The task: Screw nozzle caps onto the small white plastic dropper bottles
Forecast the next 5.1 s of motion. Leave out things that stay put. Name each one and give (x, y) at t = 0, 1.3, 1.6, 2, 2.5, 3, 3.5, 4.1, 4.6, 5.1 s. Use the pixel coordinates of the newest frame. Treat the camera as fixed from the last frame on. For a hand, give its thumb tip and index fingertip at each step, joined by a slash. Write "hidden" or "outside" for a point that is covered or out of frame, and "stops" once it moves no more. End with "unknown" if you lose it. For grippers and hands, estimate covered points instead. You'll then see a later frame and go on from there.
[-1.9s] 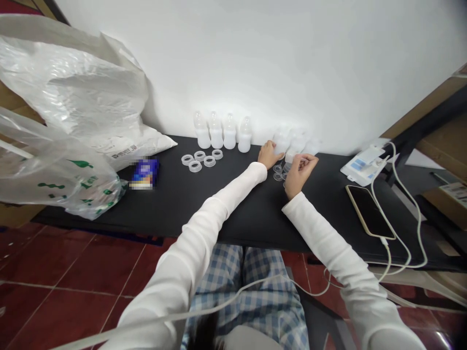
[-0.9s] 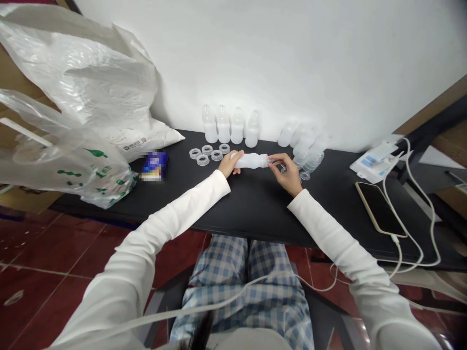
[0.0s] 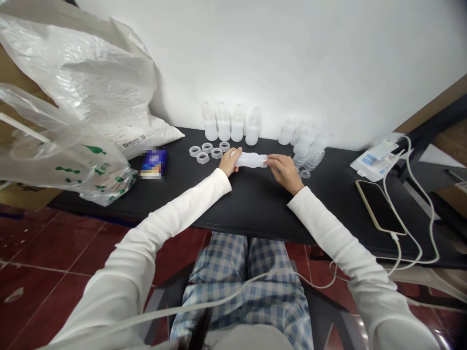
clear plastic cover: hidden hidden hidden hidden hidden (296, 152) (300, 147) (274, 160) (273, 165) (277, 167)
left hand: (244, 145)/(239, 156) (245, 144)/(241, 153) (254, 155)/(249, 149) (246, 144)/(244, 149) (254, 157)/(251, 150) (240, 142)/(239, 145) (237, 139)/(236, 146) (241, 142)/(240, 149) (249, 147)/(243, 154) (257, 157)/(250, 150)
right hand: (269, 163)/(262, 164) (262, 168)/(263, 154) (271, 159)/(272, 173) (260, 170)/(264, 155) (270, 160)/(273, 162) (289, 151)/(291, 143) (295, 146)/(299, 137) (267, 161)/(271, 155) (268, 159)/(273, 162) (277, 151)/(273, 161)

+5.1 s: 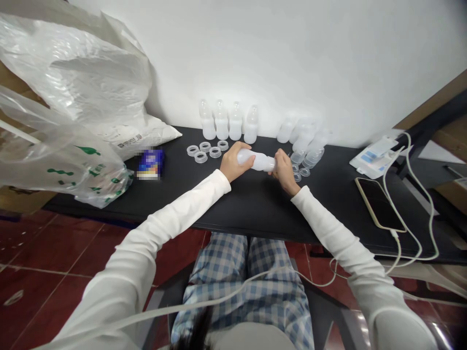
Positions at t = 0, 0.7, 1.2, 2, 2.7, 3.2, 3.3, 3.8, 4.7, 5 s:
white plastic bottle: (252, 160) (254, 156) (243, 136) (238, 133) stops
nozzle cap with collar: (270, 164) (268, 153) (245, 121) (238, 117) stops
clear plastic cover: (276, 165) (275, 153) (246, 116) (239, 111) stops
translucent screw ring: (223, 145) (223, 145) hidden hidden (254, 152) (262, 158) stops
left hand: (256, 156)/(249, 149) (255, 162)/(252, 149) (246, 144)/(235, 128) (232, 149)/(227, 140) (251, 143)/(250, 145) (262, 149)/(258, 148) (263, 150)/(259, 149) (269, 161)/(263, 151) (268, 160)/(263, 158) (264, 159)/(261, 158)
right hand: (276, 149)/(272, 159) (265, 155)/(270, 146) (275, 158)/(277, 158) (281, 163)/(281, 160) (266, 157)/(262, 155) (267, 155)/(264, 155) (267, 155)/(264, 155) (266, 156)/(272, 153) (263, 158)/(268, 162) (264, 157)/(266, 160)

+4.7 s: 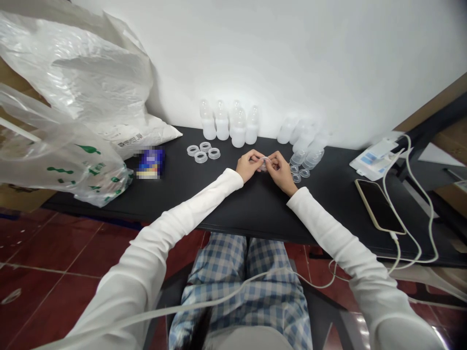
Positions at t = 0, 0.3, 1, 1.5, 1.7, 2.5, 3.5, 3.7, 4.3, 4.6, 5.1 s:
translucent screw ring: (264, 162) (263, 162) (264, 160) (264, 159) (265, 157) (265, 158) (262, 160) (270, 157) (296, 150) (300, 149) (291, 148)
clear nozzle tip: (264, 164) (263, 164) (264, 163) (264, 163) (266, 162) (265, 161) (267, 155) (277, 153) (303, 148) (307, 148) (297, 147)
white plastic bottle: (285, 132) (285, 132) (285, 132) (285, 132) (285, 132) (285, 132) (285, 132) (285, 132) (285, 132) (286, 132) (265, 153)
left hand: (268, 161)/(263, 159) (264, 160)/(261, 159) (262, 163)/(258, 162) (264, 161)/(258, 161) (263, 162)/(259, 158) (263, 162)/(258, 165) (263, 161)/(263, 160) (262, 162)/(264, 159) (273, 146)/(270, 136) (286, 139)/(279, 136) (261, 163)/(251, 157)
right hand: (263, 159)/(268, 163) (264, 158)/(266, 160) (262, 160)/(267, 160) (264, 159)/(269, 160) (265, 157)/(269, 156) (264, 160)/(270, 159) (267, 157)/(266, 156) (275, 152)/(278, 155) (306, 146)/(304, 148) (310, 146)/(308, 149) (298, 149)/(296, 144)

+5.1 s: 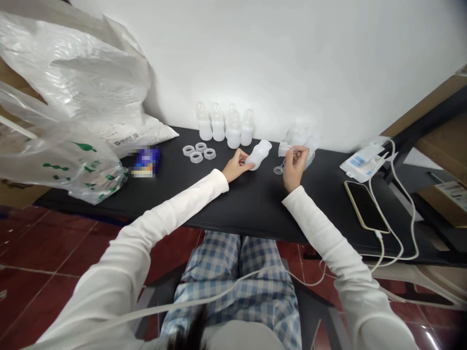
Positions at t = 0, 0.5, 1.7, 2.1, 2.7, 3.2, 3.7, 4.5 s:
translucent screw ring: (283, 150) (261, 161) (264, 161) (256, 162) (263, 163) (260, 165) (253, 159) (250, 158)
clear nozzle tip: (290, 149) (267, 159) (269, 162) (261, 163) (268, 164) (265, 166) (261, 161) (257, 158)
white plastic bottle: (258, 155) (242, 159) (245, 160) (238, 157) (244, 160) (242, 161) (236, 156) (233, 156)
clear plastic cover: hidden hidden hidden hidden hidden hidden (291, 153) (269, 158)
left hand: (255, 164)/(246, 158) (239, 153)/(240, 149) (246, 160)/(241, 150) (238, 150)/(236, 148) (244, 166)/(240, 152) (237, 169)/(233, 154) (226, 160)/(229, 147) (225, 160)/(226, 147)
right hand: (290, 151)/(289, 146) (267, 160)/(268, 157) (270, 156)/(269, 168) (255, 170)/(258, 154) (266, 158)/(266, 170) (264, 158)/(267, 173) (289, 154)/(292, 148) (278, 153)/(275, 150)

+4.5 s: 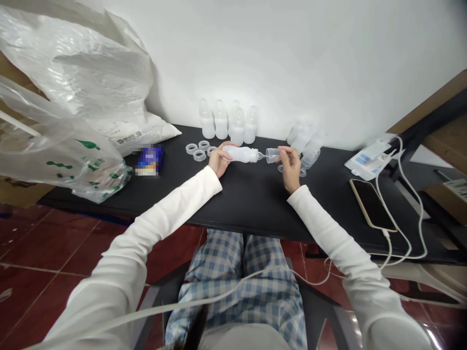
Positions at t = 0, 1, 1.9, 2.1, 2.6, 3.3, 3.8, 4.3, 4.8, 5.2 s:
translucent screw ring: (254, 156) (267, 166) (265, 164) (261, 162) (240, 131) (220, 119) stops
clear nozzle tip: (261, 156) (272, 167) (269, 165) (266, 164) (242, 125) (220, 112) stops
white plastic bottle: (237, 154) (250, 163) (250, 160) (248, 159) (234, 143) (221, 134) stops
clear plastic cover: (274, 156) (275, 167) (268, 165) (267, 164) (242, 122) (220, 111) stops
translucent screw ring: (212, 151) (212, 151) (212, 151) (212, 151) (212, 151) hidden hidden (246, 158) (249, 154) (254, 158)
clear nozzle tip: hidden hidden hidden hidden hidden hidden hidden (273, 161) (271, 161) (262, 154)
left hand: (228, 158)/(229, 144) (255, 154)/(247, 161) (251, 169)/(248, 156) (248, 166)/(247, 155) (239, 152)/(231, 143) (222, 140)/(213, 133) (230, 158)/(230, 152) (246, 164)/(246, 156) (248, 148)/(247, 155) (252, 148)/(249, 160)
right hand: (282, 150)/(279, 148) (277, 158)/(272, 160) unknown

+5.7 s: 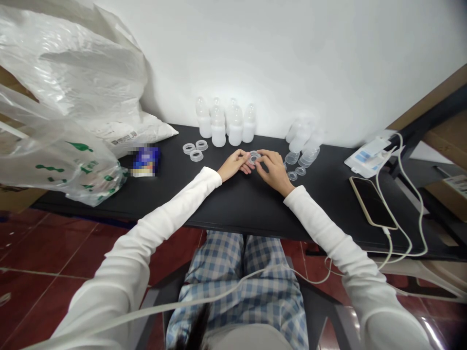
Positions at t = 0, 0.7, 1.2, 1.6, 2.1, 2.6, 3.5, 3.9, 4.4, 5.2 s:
translucent screw ring: (252, 158) (255, 161) (255, 161) (255, 160) (256, 158) (255, 159) (254, 160) (272, 151) (309, 146) (270, 153)
clear nozzle tip: (255, 157) (256, 162) (256, 163) (256, 164) (256, 162) (256, 162) (258, 157) (279, 150) (316, 146) (276, 150)
white plastic bottle: (291, 133) (291, 133) (291, 133) (291, 133) (291, 133) (291, 133) (291, 133) (291, 133) (296, 131) (254, 157)
left hand: (253, 151)/(248, 158) (259, 160)/(253, 158) (258, 159)/(251, 160) (258, 159)/(253, 159) (256, 161)/(252, 156) (254, 163)/(249, 159) (255, 160)/(250, 156) (255, 157)/(255, 150) (304, 141)/(298, 125) (260, 166)/(259, 147)
right hand: (256, 163)/(255, 163) (255, 158)/(259, 160) (255, 157)/(259, 161) (256, 156)/(260, 160) (257, 157)/(260, 157) (255, 157)/(260, 159) (260, 157)/(257, 153) (276, 146)/(280, 150) (321, 142)/(321, 142) (276, 148)/(278, 149)

